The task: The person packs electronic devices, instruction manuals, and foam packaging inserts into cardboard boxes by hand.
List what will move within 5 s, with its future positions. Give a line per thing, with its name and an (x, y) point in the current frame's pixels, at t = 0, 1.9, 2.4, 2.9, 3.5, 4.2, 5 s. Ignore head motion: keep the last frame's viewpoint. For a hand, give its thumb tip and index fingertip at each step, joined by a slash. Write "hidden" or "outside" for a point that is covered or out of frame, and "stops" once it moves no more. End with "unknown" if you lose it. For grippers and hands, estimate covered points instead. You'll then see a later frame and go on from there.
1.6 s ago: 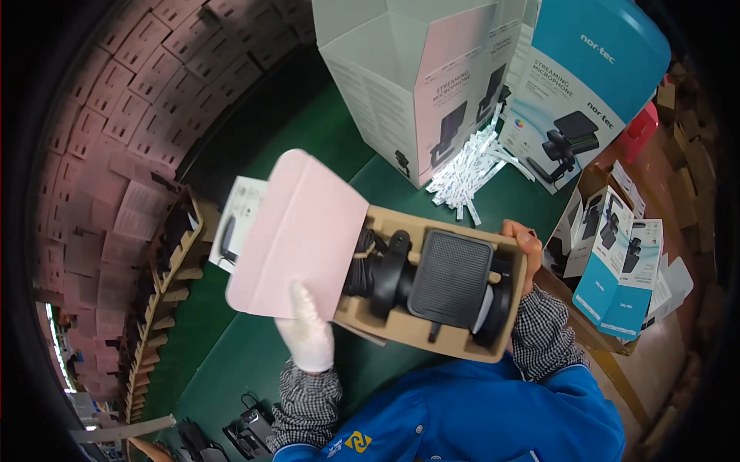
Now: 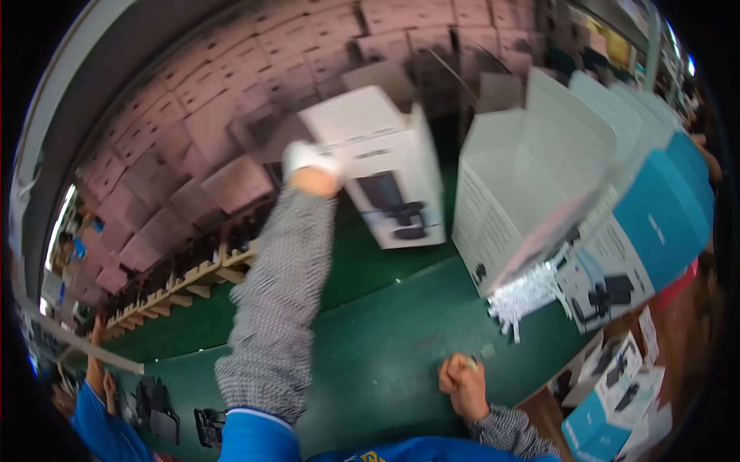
white and teal microphone box: (387, 179) (426, 146) stops
white and teal microphone box: (237, 179) (286, 281) (295, 269) (344, 299) (317, 295) (319, 297) (309, 314)
cardboard tray with microphone: (240, 240) (240, 240) (357, 411) (460, 444) (404, 406) (412, 412) (374, 374)
small brass-handled blade tool: (472, 363) hidden hidden hidden (491, 405) (492, 419) hidden
white adhesive backing strip: hidden (279, 379) (285, 355) hidden hidden hidden hidden
left hand: (331, 145)/(328, 159) (258, 371)/(267, 361) (254, 346)/(251, 323) (350, 377)/(345, 351) (324, 374)/(318, 348) (328, 364)/(333, 349) (335, 383)/(328, 359)
right hand: (450, 371)/(457, 378) (430, 416)/(431, 422) (426, 375)/(423, 381) (537, 444)/(530, 445) (495, 407)/(483, 410) (480, 425)/(472, 426) (445, 366)/(441, 373)

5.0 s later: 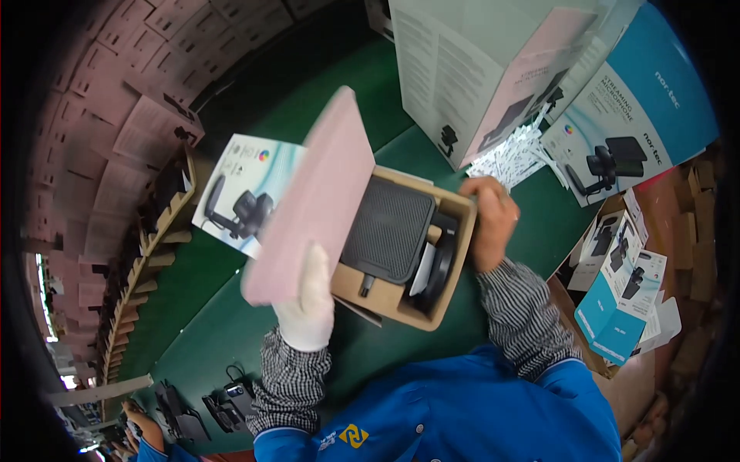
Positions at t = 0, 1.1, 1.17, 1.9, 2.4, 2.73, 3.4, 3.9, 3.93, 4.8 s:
white and teal microphone box: (277, 208) (285, 231) (286, 229) (287, 232) (258, 200) (273, 59) (314, 19) stops
cardboard tray with microphone: (376, 240) hidden hidden hidden (303, 212) outside hidden hidden hidden hidden
white and teal microphone box: (156, 136) (156, 136) (156, 136) (156, 136) (156, 136) (156, 136) (156, 136) (98, 131) (104, 123) (77, 170)
cardboard tray with microphone: (173, 194) (173, 194) (173, 194) (173, 194) (173, 194) (173, 194) (173, 194) (173, 194) (173, 194) (206, 206)
small brass-handled blade tool: hidden (458, 214) (456, 214) (456, 252) (558, 147) (589, 128) (577, 348) (110, 346) (104, 330) (80, 266)
white adhesive backing strip: hidden (411, 283) (412, 285) (396, 320) hidden hidden hidden hidden hidden hidden
left hand: (314, 254)/(292, 216) (359, 315)/(369, 262) (360, 320)/(369, 266) (347, 341)/(354, 289) (219, 216)/(190, 184) outside (74, 111)/(66, 100) (56, 167)/(58, 171) (57, 166)/(57, 173) (54, 237)/(57, 239)
right hand: (480, 192)/(476, 207) (471, 220)/(476, 235) (465, 218)/(474, 234) (444, 274)/(486, 268) (553, 148)/(570, 165) (579, 120)/(596, 128) (557, 226)/(550, 218) (102, 320)/(104, 319) (98, 310)/(101, 310) (98, 303)/(89, 279)

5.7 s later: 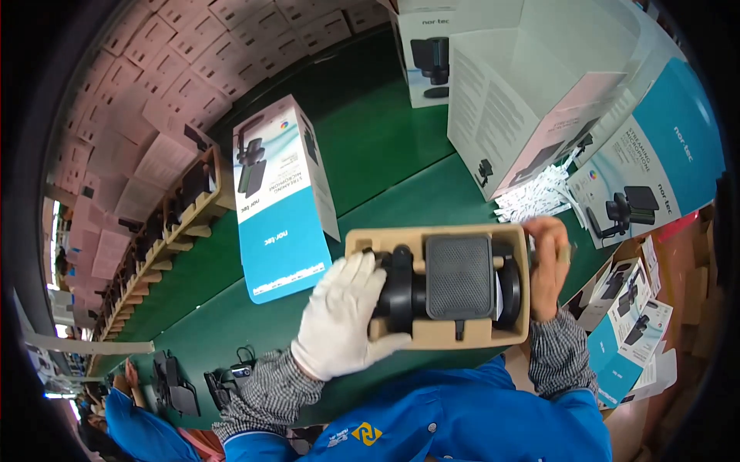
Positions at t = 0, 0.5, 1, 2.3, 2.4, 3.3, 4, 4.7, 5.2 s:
white and teal microphone box: (281, 185) (281, 185) (281, 185) (368, 219) (365, 208) (346, 209) (357, 211) (358, 216) (376, 233)
cardboard tray with microphone: (437, 288) (435, 290) (464, 314) (507, 328) (503, 314) (482, 280) (465, 280) hidden hidden
small brass-handled blade tool: (564, 252) hidden hidden (623, 333) (623, 329) (609, 284) (533, 345) (495, 258) (579, 227)
white adhesive backing strip: (289, 278) (289, 278) (289, 278) hidden hidden hidden hidden hidden (518, 294)
left hand: (407, 329)/(380, 264) (412, 360)/(381, 289) (246, 318)/(214, 267) (451, 306)/(435, 269) (441, 272)/(427, 240) (391, 256)/(378, 229) (420, 267)/(403, 225) (446, 284)/(437, 235) (494, 300)/(505, 254)
right hand: (547, 235)/(539, 240) (520, 230)/(508, 240) (581, 299)/(563, 307) (619, 332)/(603, 338) (610, 317)/(594, 325) (586, 264)/(580, 266) (516, 313)/(529, 302) (476, 261)/(473, 257) (585, 229)/(586, 244)

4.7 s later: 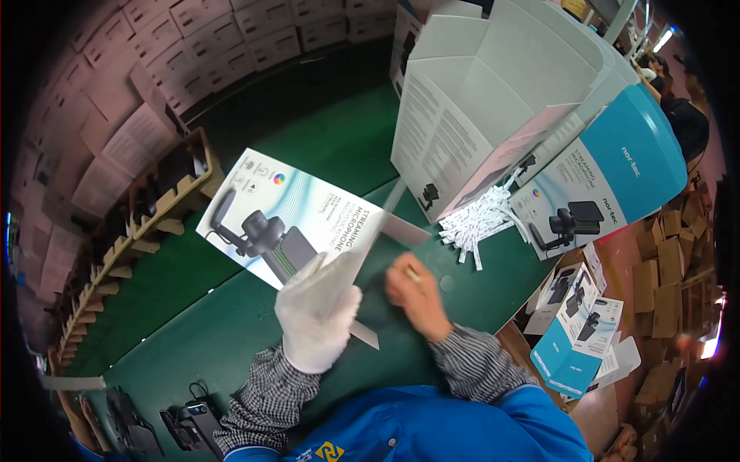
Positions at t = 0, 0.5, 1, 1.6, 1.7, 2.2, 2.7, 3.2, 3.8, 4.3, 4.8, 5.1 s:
white and teal microphone box: (295, 229) (333, 239) (319, 234) (350, 238) (351, 238) (369, 226) (379, 21) (378, 41) stops
white and teal microphone box: (136, 136) (136, 136) (136, 136) (136, 136) (136, 136) (136, 136) (136, 136) (136, 136) hidden (61, 159) (189, 460) outside
cardboard tray with microphone: (176, 179) (176, 179) (176, 179) (176, 179) (176, 179) (176, 179) (176, 179) (176, 179) (72, 206) (187, 312) outside outside
small brass-handled blade tool: (413, 276) (497, 249) (477, 257) (507, 254) (504, 255) (522, 211) (550, 213) (546, 294) (78, 168) (385, 361) outside hidden
left hand: (356, 303)/(346, 260) (408, 316)/(416, 275) (410, 314)/(418, 273) (438, 322)/(446, 278) (440, 322)/(447, 278) (411, 272)/(411, 240) outside outside unknown
right hand: (394, 279)/(392, 275) (502, 253)/(505, 265) (467, 263)/(495, 273) (494, 261)/(517, 268) (494, 261)/(516, 270) (516, 209)/(530, 225) (546, 202)/(551, 214) (538, 278)/(534, 269) (68, 186)/(79, 186) (321, 392)/(329, 365) outside (603, 440)/(588, 449)

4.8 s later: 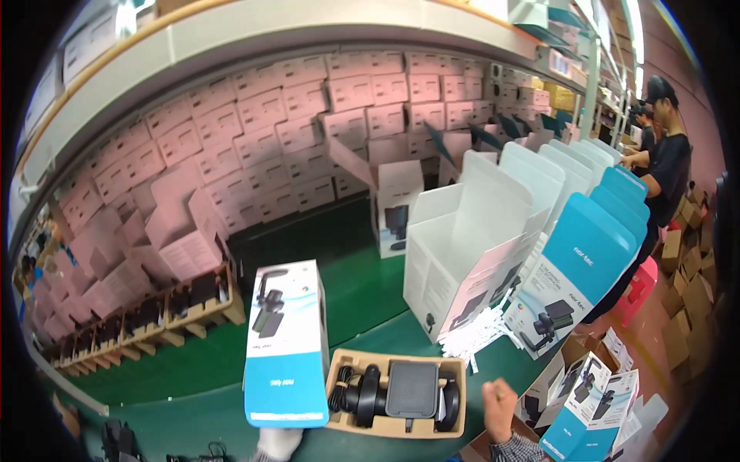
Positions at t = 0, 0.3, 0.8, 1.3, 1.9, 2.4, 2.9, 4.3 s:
white and teal microphone box: (287, 333) (316, 330) (348, 325) (398, 349) (355, 338) (320, 331) (341, 349) (338, 354)
cardboard tray with microphone: (395, 395) (422, 397) (472, 391) (472, 401) (421, 385) hidden hidden hidden
small brass-handled blade tool: (499, 395) hidden hidden hidden hidden hidden (453, 368) (509, 328)
white adhesive backing strip: (287, 416) (312, 424) hidden hidden hidden hidden (422, 401) (481, 376)
left hand: (295, 411)/(284, 390) (284, 392)/(272, 369) (353, 341)/(345, 323) (423, 376)/(411, 358) (393, 371)/(388, 355) (344, 378)/(345, 361) (399, 406)/(405, 382) (395, 409)/(400, 384)
right hand: (477, 397)/(480, 397) (485, 353)/(479, 361) (514, 391)/(513, 399) (532, 379)/(528, 390) (472, 382)/(468, 394) (376, 378)/(372, 373) (458, 369)/(460, 374) (498, 332)/(503, 349)

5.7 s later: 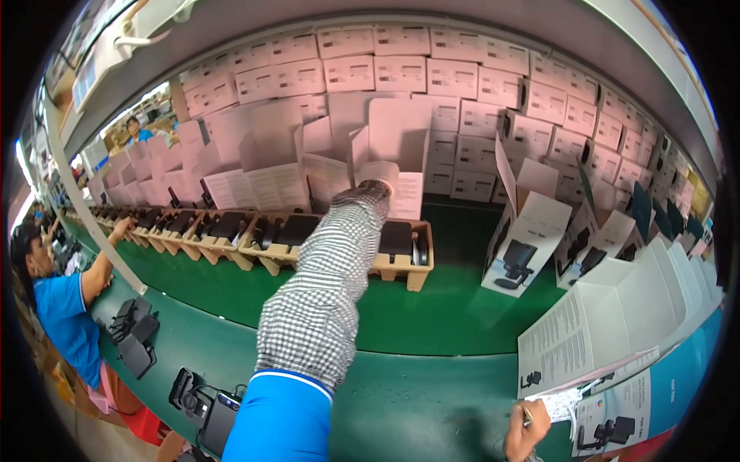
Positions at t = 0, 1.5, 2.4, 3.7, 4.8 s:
white and teal microphone box: (393, 167) (356, 328) (386, 364) (362, 343) (363, 363)
cardboard tray with microphone: (387, 245) (387, 245) outside outside outside
small brass-handled blade tool: (527, 416) outside hidden hidden outside
left hand: (388, 182)/(379, 166) (351, 443)/(352, 426) outside/(445, 455) outside/(410, 461) outside
right hand: (520, 408)/(515, 409) outside unknown

